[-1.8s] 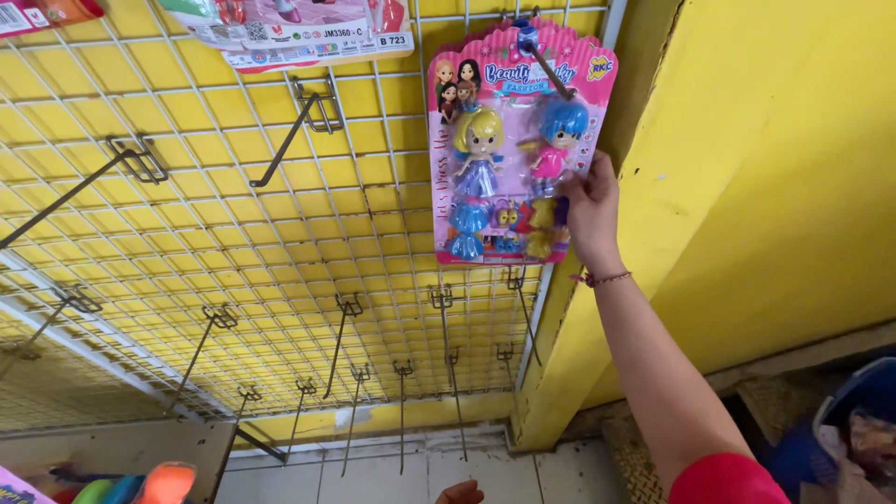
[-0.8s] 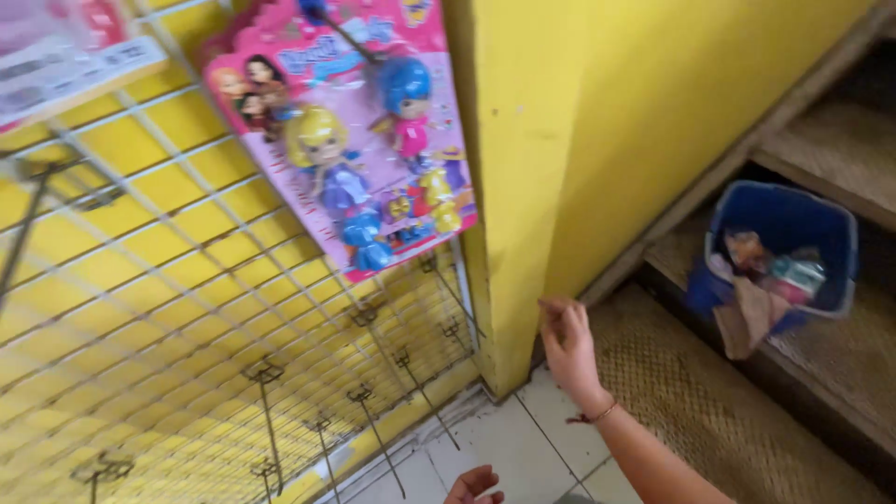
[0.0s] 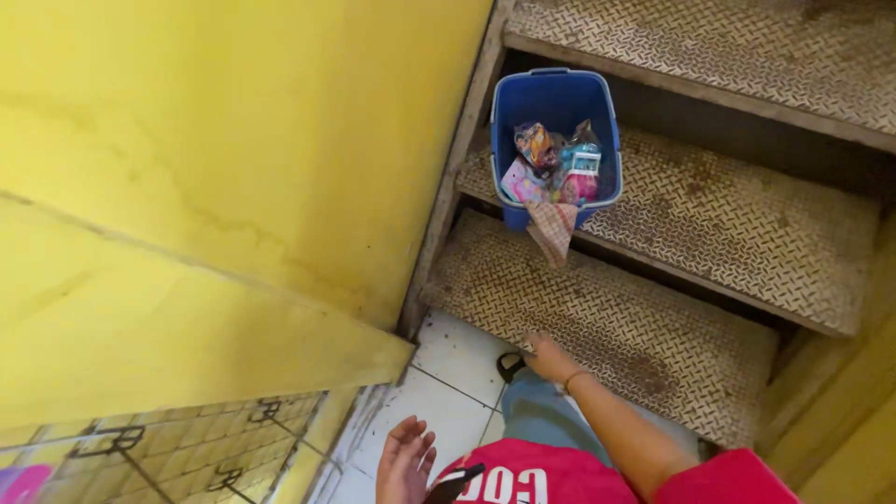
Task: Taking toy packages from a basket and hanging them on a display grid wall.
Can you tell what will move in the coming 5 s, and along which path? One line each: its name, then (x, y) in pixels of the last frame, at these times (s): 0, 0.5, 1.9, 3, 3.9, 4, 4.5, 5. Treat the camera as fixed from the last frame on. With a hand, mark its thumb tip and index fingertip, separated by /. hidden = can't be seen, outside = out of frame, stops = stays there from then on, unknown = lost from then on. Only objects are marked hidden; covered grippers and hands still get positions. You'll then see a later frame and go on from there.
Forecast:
checkered cloth: (552, 230) (587, 204) (661, 160) (661, 160) (661, 160) (661, 160) (661, 160) hidden
pink makeup toy package: (524, 182) (524, 182) (572, 148) (607, 87) (516, 292) (513, 295) (519, 258) (487, 251)
bagged pink and blue toy cart: (580, 168) (580, 168) (580, 168) (580, 168) (606, 112) (606, 108) (598, 83) (557, 164)
left hand: (416, 442)/(410, 421) (518, 359)/(511, 346) (549, 428)/(536, 418) (551, 240)/(550, 234) (536, 316)/(513, 312) (533, 318)/(512, 315) (523, 293)/(509, 289) (505, 290)/(458, 274)
right hand: (526, 358)/(523, 333) (590, 219)/(601, 201) (549, 193)/(548, 190) (647, 145)/(644, 145) (593, 138)/(607, 141) (596, 133)/(610, 135) (672, 73)/(675, 60) (635, 147)/(626, 128)

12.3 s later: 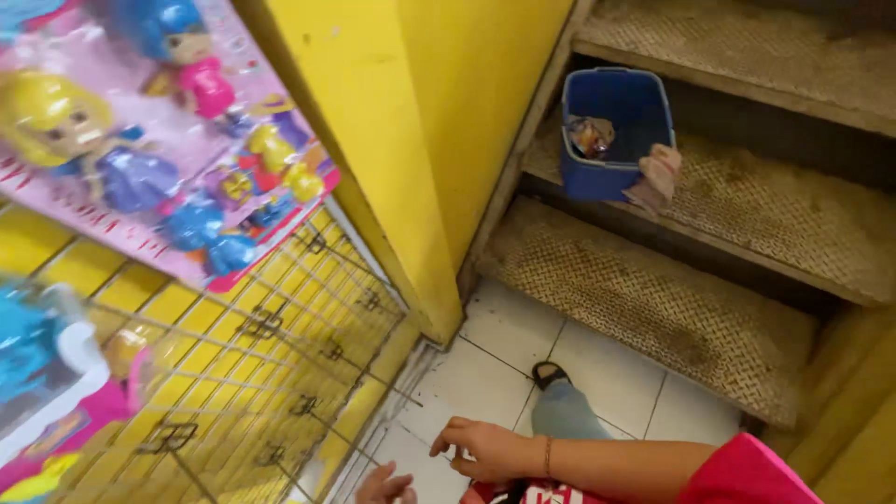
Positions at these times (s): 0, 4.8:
red spinning top package: (589, 136) outside
left hand: (408, 478)/(393, 464) outside
right hand: (456, 462)/(436, 455) outside

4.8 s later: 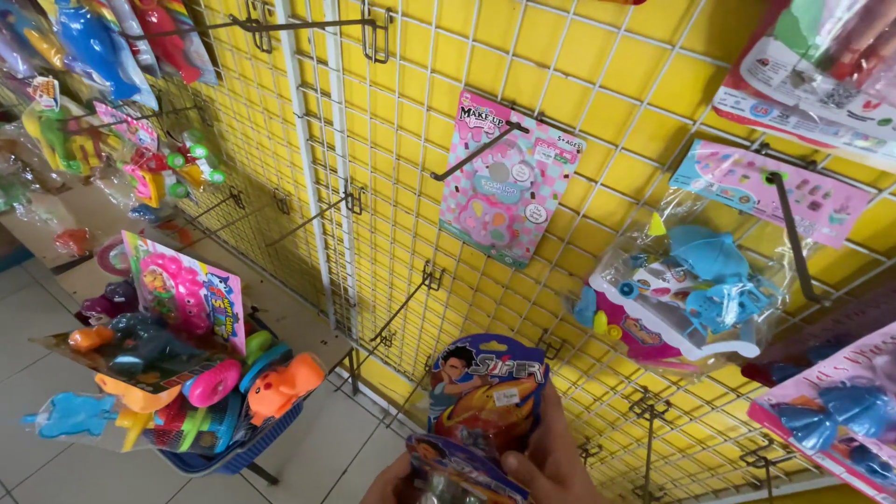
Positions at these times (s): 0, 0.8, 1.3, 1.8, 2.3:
red spinning top package: (487, 391) (452, 330) (442, 268) (483, 198) (495, 189)
green spinning top package: (465, 473) (377, 404) (336, 377) stops
left hand: (416, 492)/(434, 467) (356, 444)/(372, 393) (325, 427)/(332, 379) (331, 429)/(337, 385) (328, 426)/(335, 374)
right hand: (504, 450)/(529, 365) (431, 397)/(520, 331) (411, 341)/(514, 275) (451, 246)/(529, 204) (467, 279)/(531, 246)

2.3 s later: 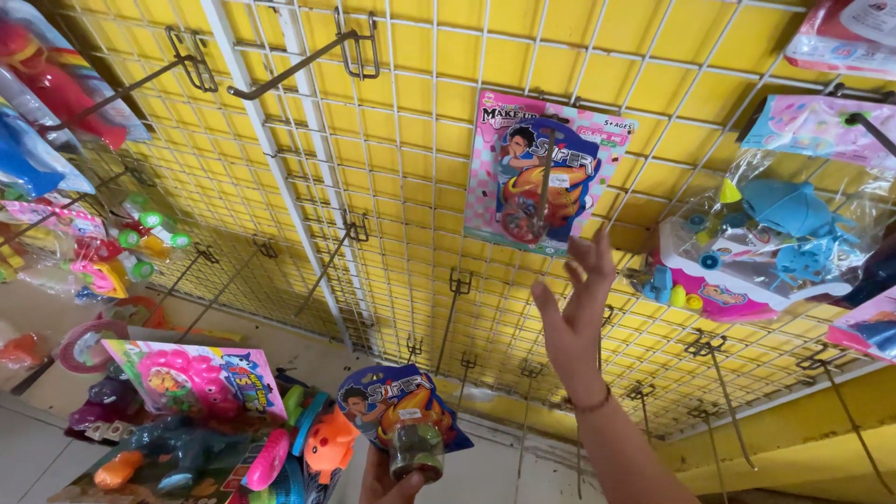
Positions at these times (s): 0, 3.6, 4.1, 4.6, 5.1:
green spinning top package: (403, 419) (331, 439) (291, 302) (293, 187) (355, 108)
left hand: (417, 472)/(395, 412) outside/(328, 473) (353, 454)/(305, 417) (381, 474)/(361, 456) (386, 478)/(362, 460)
right hand: (536, 285)/(600, 234) (348, 378)/(322, 284) (331, 384)/(350, 247) (319, 261)/(385, 133) (354, 168)/(367, 100)

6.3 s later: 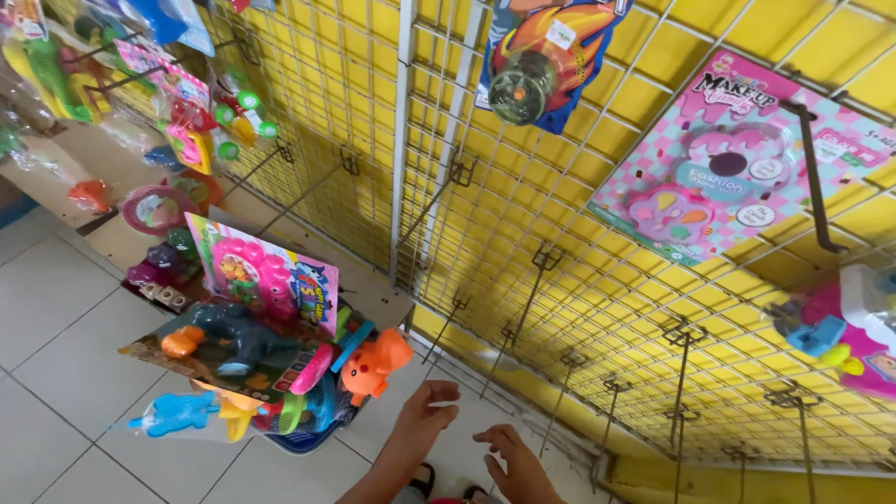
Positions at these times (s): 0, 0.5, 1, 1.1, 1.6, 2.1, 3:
dinosaur water gun package: (227, 346) (227, 346) (227, 346) (227, 346) (74, 398) (6, 413) (189, 368)
left hand: (452, 406)/(453, 388) (454, 446)/(453, 424) (327, 400)/(301, 389) (274, 386)/(241, 386) (233, 373)/(221, 372) (246, 395)/(241, 384) (380, 442)/(356, 396)

